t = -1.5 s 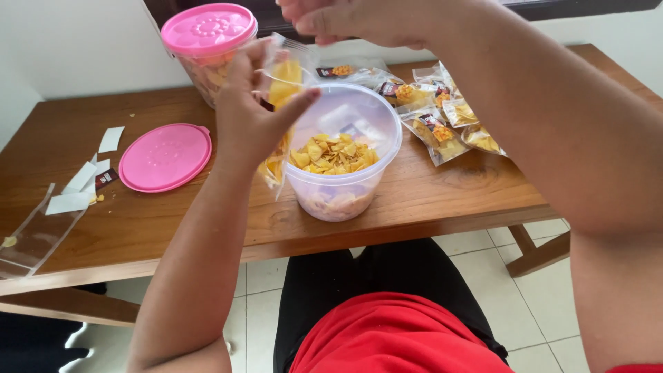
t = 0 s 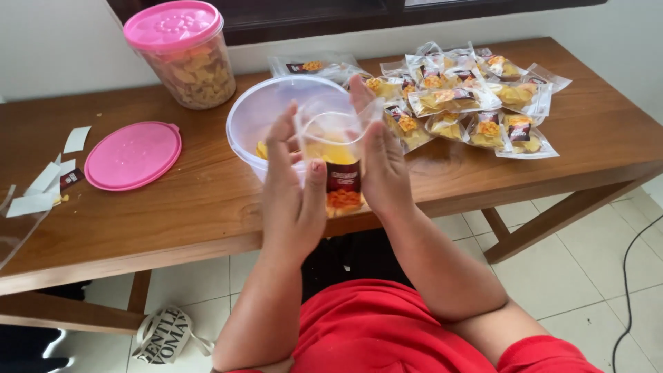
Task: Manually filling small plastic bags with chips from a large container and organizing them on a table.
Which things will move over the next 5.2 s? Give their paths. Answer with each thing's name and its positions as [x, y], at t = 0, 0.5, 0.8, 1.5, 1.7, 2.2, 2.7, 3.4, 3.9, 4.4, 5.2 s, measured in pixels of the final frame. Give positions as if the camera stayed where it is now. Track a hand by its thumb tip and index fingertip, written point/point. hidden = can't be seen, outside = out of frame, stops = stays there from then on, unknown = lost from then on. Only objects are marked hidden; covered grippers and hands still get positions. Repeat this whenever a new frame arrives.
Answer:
small clear plastic chip bag with dark label: [338, 163] [248, 216] [255, 257] [252, 262] [255, 261] [245, 250] [224, 122] [251, 63] [252, 64] [213, 69] [289, 71]
handful of yellow chips: hidden hidden hidden hidden hidden [282, 130] [283, 34] [281, 23] [290, 39] hidden hidden
left hand: [317, 160]/[291, 108] [284, 210]/[221, 161] [284, 274]/[255, 209] [253, 254]/[243, 208] [254, 257]/[247, 209] [261, 252]/[242, 207] [280, 129]/[234, 99] [305, 66]/[252, 28] [304, 71]/[263, 30] [228, 20]/[204, 7] [281, 20]/outside
right hand: [379, 115]/[337, 96] [265, 144]/[239, 97] [304, 176]/[271, 164] [287, 171]/[277, 165] [293, 160]/[276, 176] [289, 135]/[279, 131] [283, 34]/[282, 32] [274, 36]/[283, 34] [269, 28]/[279, 32] outside [316, 6]/outside

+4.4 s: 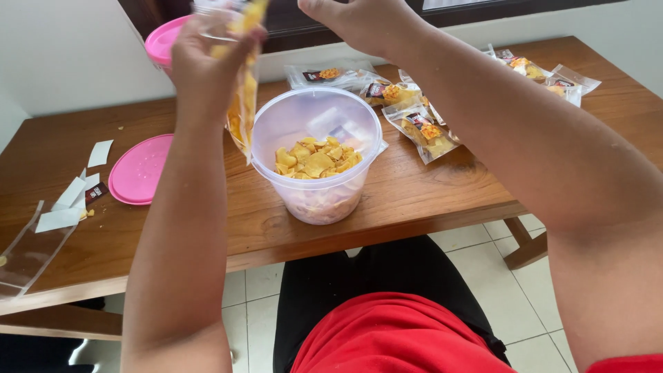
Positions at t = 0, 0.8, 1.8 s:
small clear plastic chip bag with dark label: [241, 81] [322, 83] [355, 77]
left hand: [259, 31]/[233, 18] [319, 32]/[287, 3] [335, 68]/[306, 13]
right hand: [300, 3]/outside [355, 16]/outside [389, 23]/[353, 13]

